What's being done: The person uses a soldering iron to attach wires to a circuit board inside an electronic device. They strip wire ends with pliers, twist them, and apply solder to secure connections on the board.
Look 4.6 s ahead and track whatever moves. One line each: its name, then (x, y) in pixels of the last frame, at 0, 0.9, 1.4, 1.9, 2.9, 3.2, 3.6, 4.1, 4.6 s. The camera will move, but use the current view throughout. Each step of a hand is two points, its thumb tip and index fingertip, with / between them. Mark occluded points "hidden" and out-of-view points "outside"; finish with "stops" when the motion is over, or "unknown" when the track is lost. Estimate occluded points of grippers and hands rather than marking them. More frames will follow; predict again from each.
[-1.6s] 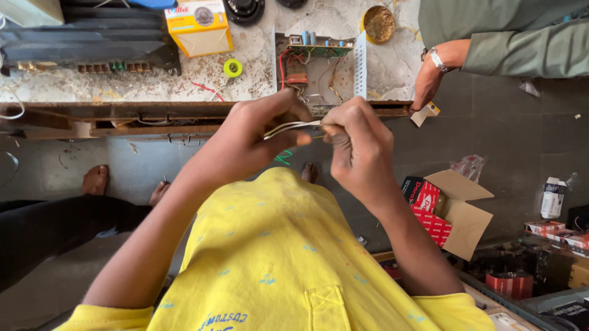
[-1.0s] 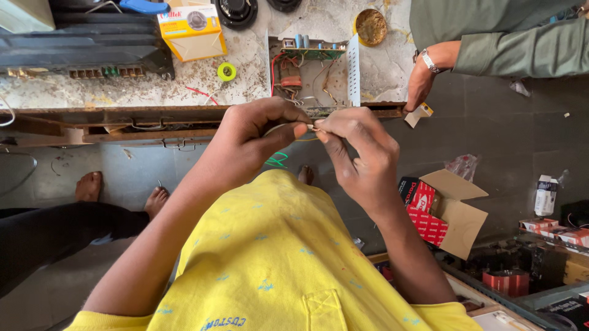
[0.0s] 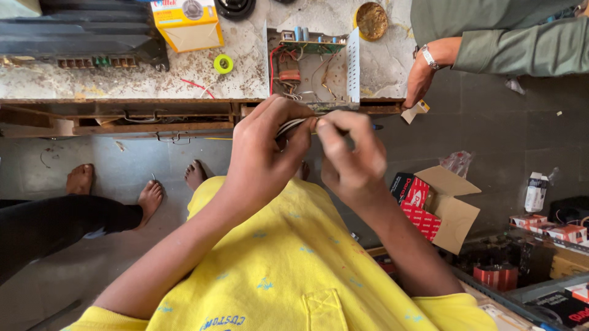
wire harness with white connector: (292, 124) (296, 130) (296, 132) (305, 132) (298, 99) (302, 78) (314, 51) (312, 61) (319, 51)
round yellow flux tin: (371, 20) (371, 20) (371, 20) (371, 20) (371, 20) (383, 5) (354, 54) (362, 61) (346, 50)
left hand: (307, 126)/(306, 116) (306, 134)/(310, 126) (305, 135)/(311, 128) (313, 136)/(318, 130) (291, 102)/(293, 98) (301, 88)/(303, 79) (311, 62)/(308, 56) (309, 68)/(306, 65) (315, 56)/(314, 55)
right hand: (332, 138)/(323, 119) (324, 143)/(318, 143) (320, 143)/(332, 129) (335, 146)/(344, 137) (358, 39)/(391, 4) (346, 13)/outside (313, 83)/(386, 28) (346, 86)/(373, 40) (345, 85)/(345, 83)

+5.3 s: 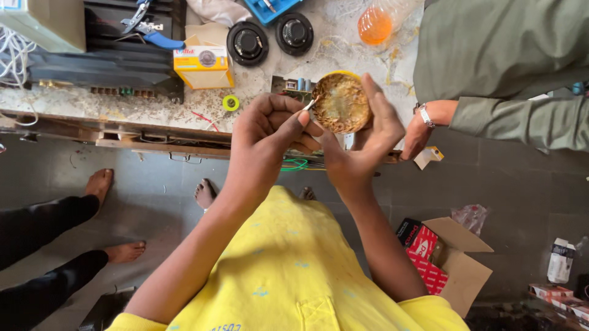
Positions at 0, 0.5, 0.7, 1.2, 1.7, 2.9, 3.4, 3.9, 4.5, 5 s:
wire harness with white connector: (308, 107) (306, 111) (310, 115) (230, 152) (204, 149) (236, 76) (217, 69) (228, 67) (243, 64) (247, 81)
round yellow flux tin: (341, 102) (350, 110) (328, 116) (384, 99) (381, 104) stops
lime green solder spool: (231, 103) (231, 103) (231, 103) (231, 103) (231, 103) (231, 103) hidden hidden (232, 110) (284, 140)
left hand: (299, 115)/(300, 112) (300, 119)/(299, 114) (303, 122)/(303, 117) (226, 114)/(227, 112) (186, 120)/(202, 122) (276, 113)/(278, 97) (254, 101)/(266, 93) unknown
right hand: (324, 126)/(379, 102) (345, 125)/(350, 128) (331, 147)/(333, 156) (381, 90)/(410, 81) (237, 191)/(246, 150) (321, 148)/(319, 139) (344, 191)/(341, 185) (313, 218)/(313, 212) (228, 116)/(244, 101) (273, 151)/(295, 144)

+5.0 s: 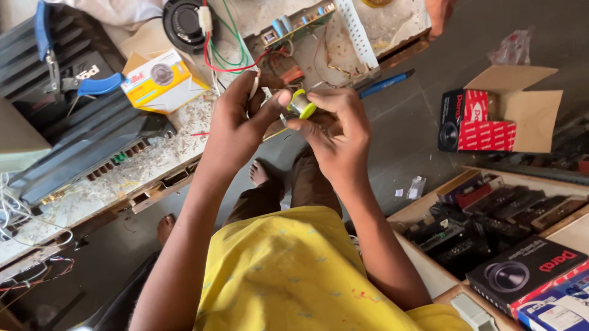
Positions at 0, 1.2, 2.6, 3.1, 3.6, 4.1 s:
wire harness with white connector: (219, 64) (216, 65) (208, 18) (211, 22) (202, 25) (196, 26)
lime green solder spool: (301, 104) (378, 47) hidden (354, 45) (354, 45) hidden
blue-handled soldering iron: (373, 89) (373, 89) (383, 95) (432, 125) (429, 128) (427, 127)
left hand: (285, 99)/(275, 95) (320, 79)/(317, 65) (201, 29)/(201, 35) (203, 44)/(208, 53) (197, 44)/(205, 67) (191, 47)/(203, 70)
right hand: (293, 121)/(312, 99) (378, 60)/(372, 39) (420, 80)/(414, 80) (470, 118)/(444, 120) (457, 122)/(437, 123) (456, 119)/(435, 122)

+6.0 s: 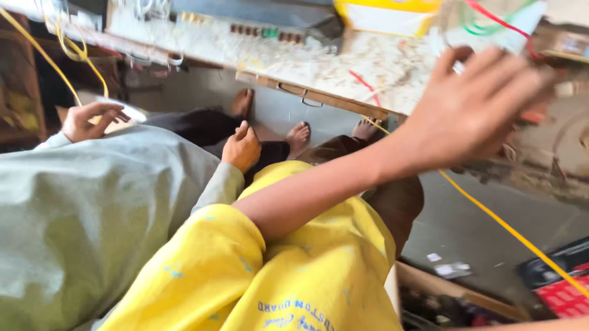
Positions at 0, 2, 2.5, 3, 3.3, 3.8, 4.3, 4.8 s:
wire harness with white connector: (479, 23) hidden hidden (395, 12) (397, 18) (400, 18) stops
blue-handled soldering iron: hidden outside (529, 282) (494, 231) (495, 217) (493, 215) (483, 212) (490, 220)
right hand: outside outside outside/(535, 323) (503, 288)/(495, 268) (508, 273)/(499, 253) (505, 269)/(500, 248) (501, 270)/(491, 251) (506, 275)/(489, 259)

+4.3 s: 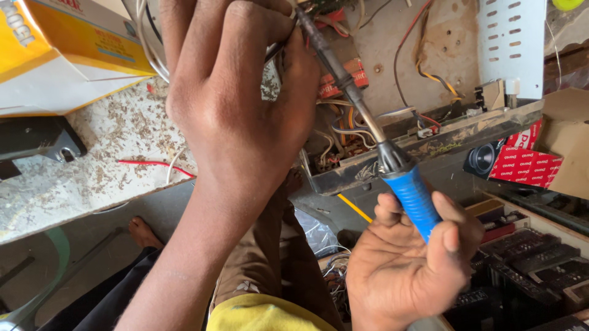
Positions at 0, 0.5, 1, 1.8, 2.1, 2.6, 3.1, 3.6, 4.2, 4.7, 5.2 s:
wire harness with white connector: (153, 46) (155, 47) (154, 46) (149, 41) (149, 43) (153, 33) (166, 37) (162, 37) (142, 19) (136, 5) outside
blue-handled soldering iron: (403, 181) (415, 184) (409, 188) (398, 192) (402, 194) (394, 194) (394, 202) (409, 198) (407, 182) (549, 236) outside
left hand: (273, 57)/(275, 46) (277, 59)/(278, 54) (280, 59)/(280, 57) (282, 56)/(278, 62) (281, 56)/(278, 56) (284, 53)/(279, 61) (295, 50)/(286, 56) (293, 46)/(286, 54) (272, 47)/(270, 57) (266, 39)/(264, 53) (251, 62)/(250, 61)
right hand: (461, 233)/(438, 216) (469, 236)/(443, 225) (460, 246)/(434, 227) (441, 248)/(427, 229) (448, 250)/(431, 236) (440, 255)/(428, 238) (424, 257)/(426, 239) (415, 234)/(421, 223) (462, 260)/(450, 224) outside/(548, 266) outside

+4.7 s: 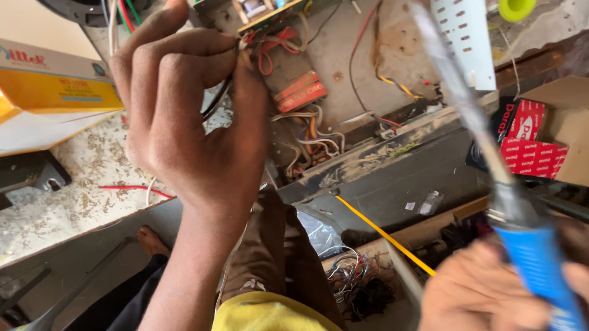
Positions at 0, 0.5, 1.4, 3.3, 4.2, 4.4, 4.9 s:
wire harness with white connector: (116, 32) (129, 20) (158, 34) hidden (257, 17) stops
blue-handled soldering iron: (526, 234) outside hidden (483, 4) (408, 10) (397, 39) (377, 88)
left hand: (232, 59)/(229, 74) (226, 79)/(223, 79) outside unknown
right hand: (580, 290)/(528, 264) outside outside outside outside (429, 49)/(420, 19) (387, 119)/(384, 98)

